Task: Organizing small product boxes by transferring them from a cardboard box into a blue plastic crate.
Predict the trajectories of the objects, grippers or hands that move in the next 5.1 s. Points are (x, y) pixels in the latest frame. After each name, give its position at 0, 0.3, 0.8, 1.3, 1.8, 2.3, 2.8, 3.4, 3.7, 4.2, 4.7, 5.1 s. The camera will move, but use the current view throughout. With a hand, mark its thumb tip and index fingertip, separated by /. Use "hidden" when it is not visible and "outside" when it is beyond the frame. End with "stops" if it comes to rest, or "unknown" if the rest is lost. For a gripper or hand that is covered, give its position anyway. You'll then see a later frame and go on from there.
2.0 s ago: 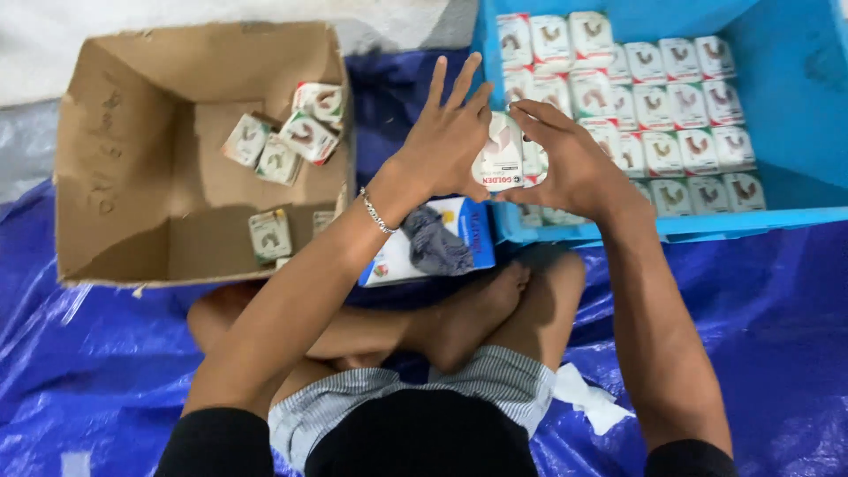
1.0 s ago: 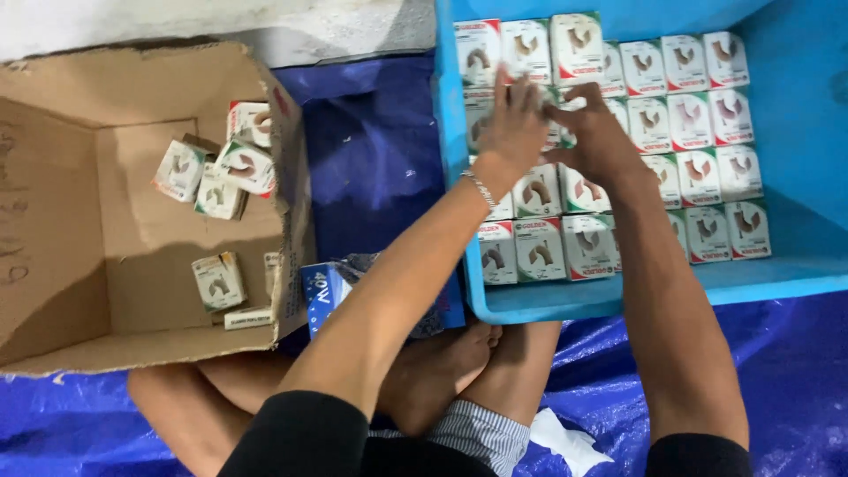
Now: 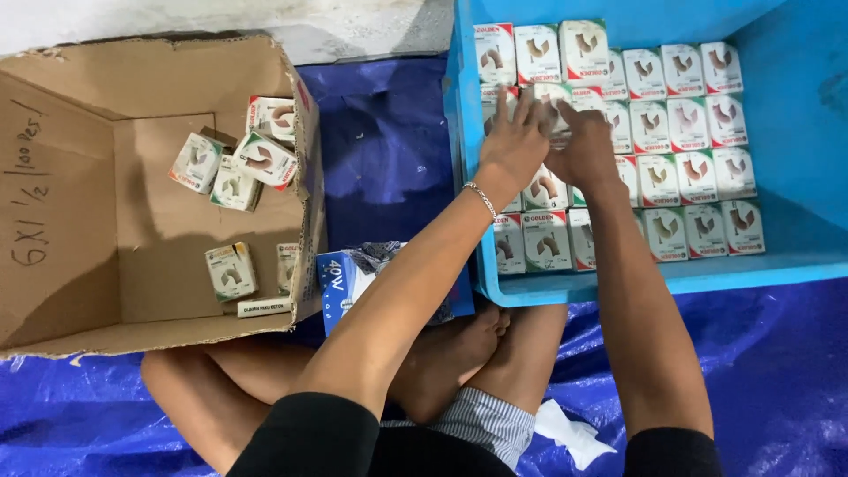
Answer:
small white Golden product box: (288, 266) (288, 266) (288, 266) (288, 266) (288, 266) (288, 266) (325, 274) (325, 273) (283, 247) (249, 286) (334, 302) (363, 292)
small white product box with yellow flap: (231, 272) (231, 272) (231, 272) (231, 272) (231, 272) (231, 272) (248, 269) (269, 251) (263, 248) (246, 263) (258, 251) (258, 251)
gray-blue patterned cloth: (379, 254) (379, 254) (379, 254) (379, 254) (379, 254) (379, 254) (379, 254) (379, 254) (379, 254) (379, 254) (379, 254) (412, 310)
left hand: (516, 154)/(541, 129) (523, 154)/(531, 145) (527, 161)/(524, 163) (521, 161)/(520, 161) (428, 152)/(423, 133) (271, 217)/(265, 211) (243, 273)/(238, 276) (274, 285)/(264, 284) (235, 284)/(259, 267) (247, 270)/(249, 262) (338, 338)/(334, 255) (341, 322)/(348, 258)
right hand: (539, 142)/(556, 103) (538, 153)/(548, 115) (526, 164)/(547, 110) (542, 157)/(541, 115) (460, 142)/(460, 114) (264, 223)/(266, 213) (319, 252)/(325, 255) (315, 258)/(331, 259) (273, 260)/(284, 248) (241, 338)/(194, 218) (327, 349)/(292, 242) (399, 309)/(373, 269)

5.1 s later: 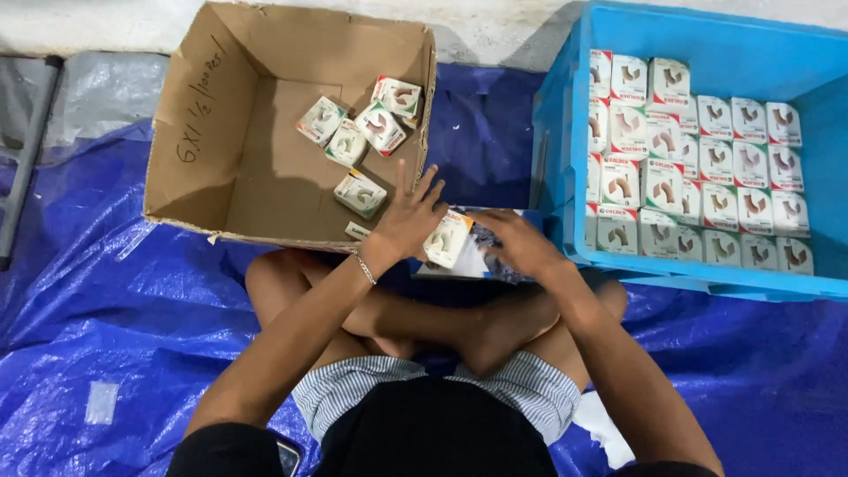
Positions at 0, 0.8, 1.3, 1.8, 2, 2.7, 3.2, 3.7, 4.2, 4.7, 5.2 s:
small white Golden product box: (448, 238) (449, 247) (456, 244) (457, 246) (454, 247) (459, 237) (460, 243) (464, 241) (462, 246) stops
gray-blue patterned cloth: (497, 252) (460, 227) (478, 224) (494, 239) (466, 239) (458, 256) (493, 250) (502, 263) (489, 240) (509, 271) (488, 234)
left hand: (423, 261)/(443, 206) (447, 261)/(444, 209) (442, 264)/(447, 211) (443, 264)/(448, 212) (442, 263)/(448, 211) (442, 264)/(447, 212) (446, 265)/(446, 212) (465, 272)/(444, 229) (444, 263)/(456, 221) (463, 266)/(452, 214) (446, 275)/(458, 221)
right hand: (482, 254)/(468, 213) (456, 239)/(455, 205) (474, 237)/(471, 210) (488, 240)/(500, 218) (460, 248)/(465, 224) (450, 268)/(460, 249) (487, 243)/(497, 226) (502, 253)/(510, 242) (480, 223)/(491, 216) (508, 254)/(517, 247) (476, 222)/(484, 212)

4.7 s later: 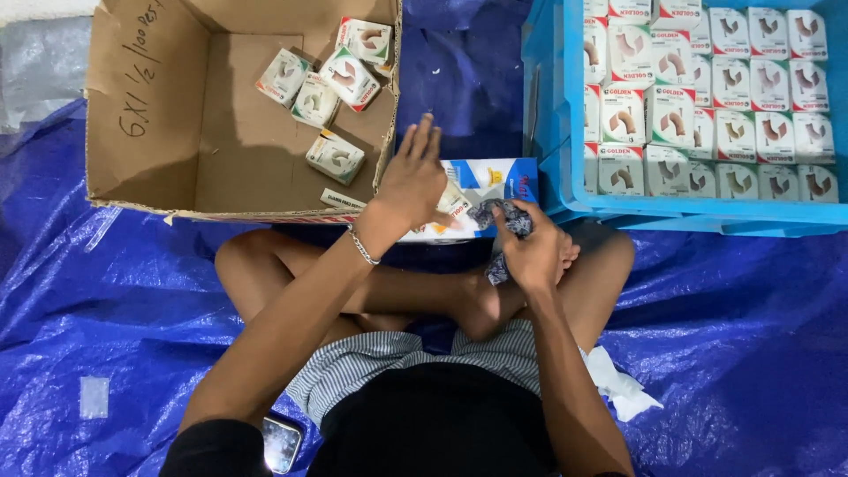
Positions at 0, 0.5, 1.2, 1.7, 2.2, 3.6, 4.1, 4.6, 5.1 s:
small white Golden product box: (449, 203) (449, 210) (459, 200) (456, 207) (470, 203) (446, 209) (449, 191) (465, 153) (677, 64)
gray-blue patterned cloth: (502, 228) (478, 189) (508, 226) (485, 194) (517, 233) (456, 192) (500, 186) (442, 203) (442, 203)
left hand: (453, 226)/(436, 170) (436, 238)/(444, 177) (459, 231)/(430, 191) (443, 232)/(448, 179) (469, 231)/(464, 178) (428, 231)/(445, 164) (428, 229)/(437, 153) (443, 207)/(446, 113) (621, 128)/(638, 42)
right hand: (500, 208)/(510, 199) (463, 176)/(471, 164) (501, 208)/(513, 199) (467, 176)/(477, 170) (506, 214)/(515, 204) (454, 206)/(448, 173) (491, 177)/(502, 156) (459, 229)/(498, 98) (665, 127)/(690, 18)

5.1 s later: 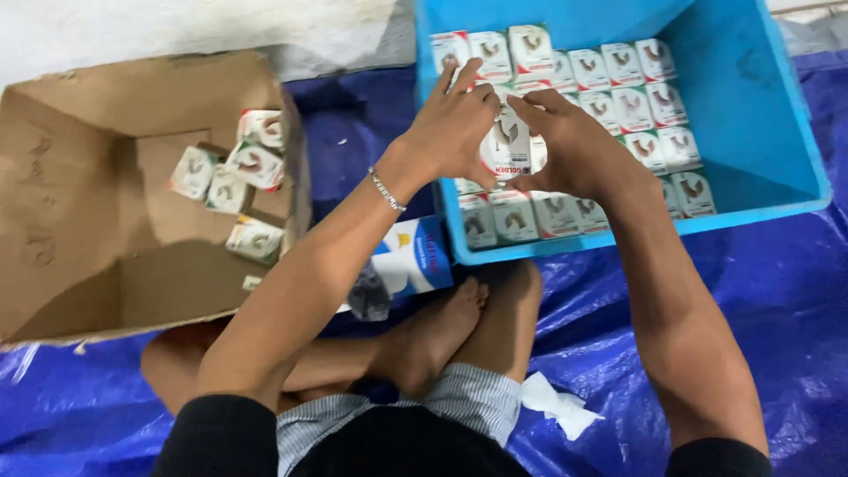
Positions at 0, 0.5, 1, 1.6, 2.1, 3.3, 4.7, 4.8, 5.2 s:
small white Golden product box: (507, 140) (558, 101) (535, 99) stops
small white Golden product box: (253, 284) (253, 284) (253, 284) (253, 284) (253, 284) (256, 255) (350, 278) (348, 275) (348, 268)
gray-blue patterned cloth: (370, 291) (370, 291) (370, 291) (370, 291) (370, 291) (370, 291) (376, 265) (367, 262) (340, 286)
left hand: (489, 188)/(484, 115) (541, 145)/(542, 77) (523, 140)/(522, 94) (452, 127)/(445, 135) (245, 258)/(247, 243) (253, 230)/(246, 208) (356, 306)/(337, 237) (346, 309)/(327, 243) (346, 302)/(321, 246)
right hand: (519, 186)/(511, 99) (562, 143)/(545, 69) (541, 127)/(534, 101) (442, 146)/(442, 127) (254, 257)/(253, 242) (248, 250)/(264, 229) (383, 267)/(361, 244) (377, 264)/(355, 247) (331, 300)/(328, 291)

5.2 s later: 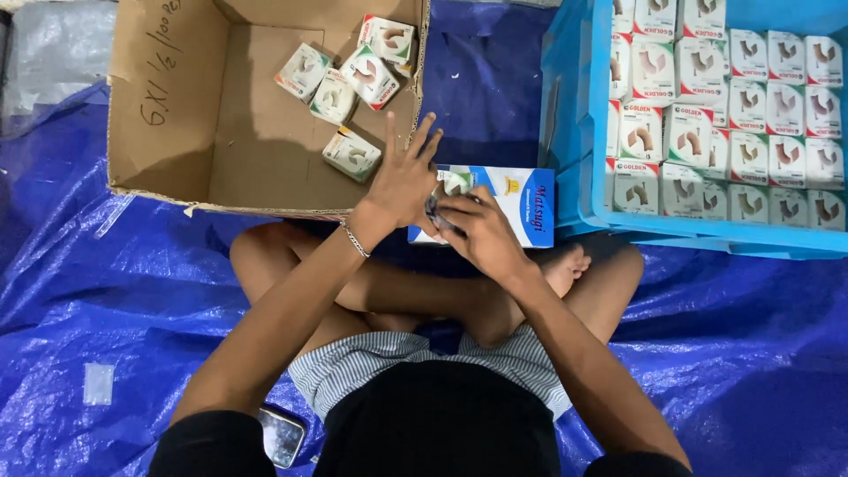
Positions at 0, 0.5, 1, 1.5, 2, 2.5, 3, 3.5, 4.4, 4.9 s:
gray-blue patterned cloth: (448, 212) (453, 188) (457, 189) (472, 195) (472, 225) (452, 226) (449, 216) (467, 195) (500, 234) (493, 197)
left hand: (440, 233)/(428, 170) (431, 236)/(431, 173) (429, 232)/(430, 175) (430, 236)/(433, 173) (429, 235)/(431, 174) (432, 233)/(429, 176) (432, 233)/(426, 179) (433, 235)/(434, 172) (477, 221)/(442, 188) (448, 233)/(462, 181)
right hand: (436, 225)/(434, 215) (444, 198)/(443, 188) (449, 188)/(455, 180) (465, 192)/(471, 184) (459, 220)/(469, 205) (438, 237)/(443, 221) (433, 209)/(436, 202) (475, 167)/(477, 159) (509, 204)/(510, 199) (489, 174)/(488, 173)

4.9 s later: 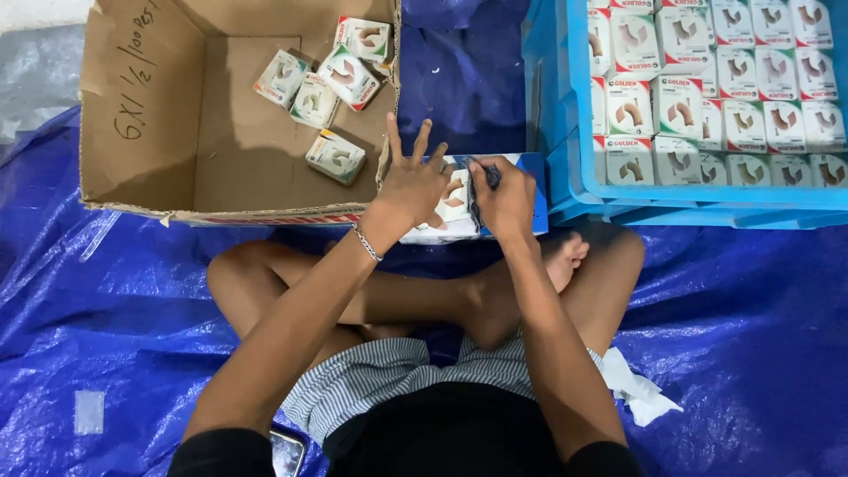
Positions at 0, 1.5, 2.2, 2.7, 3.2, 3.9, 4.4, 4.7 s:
small white Golden product box: (453, 196) (457, 210) (454, 200) (461, 205) (452, 196) (478, 178) (449, 182) (450, 195)
gray-blue patterned cloth: (484, 186) (501, 253) (484, 201) (509, 244) (479, 207) (508, 216) (493, 186) (483, 177)
left hand: (439, 226)/(450, 171) (427, 233)/(470, 179) (448, 231)/(434, 197) (431, 227)/(460, 180) (456, 230)/(431, 182) (490, 180)/(477, 172) (459, 218)/(422, 160) (436, 228)/(438, 151)
right hand: (477, 160)/(475, 160) (484, 224)/(482, 219) (471, 164)/(471, 162) (483, 211)/(485, 210) (466, 175)/(470, 173) (512, 181)/(513, 177) (497, 157)/(505, 149) (482, 164)/(491, 144)

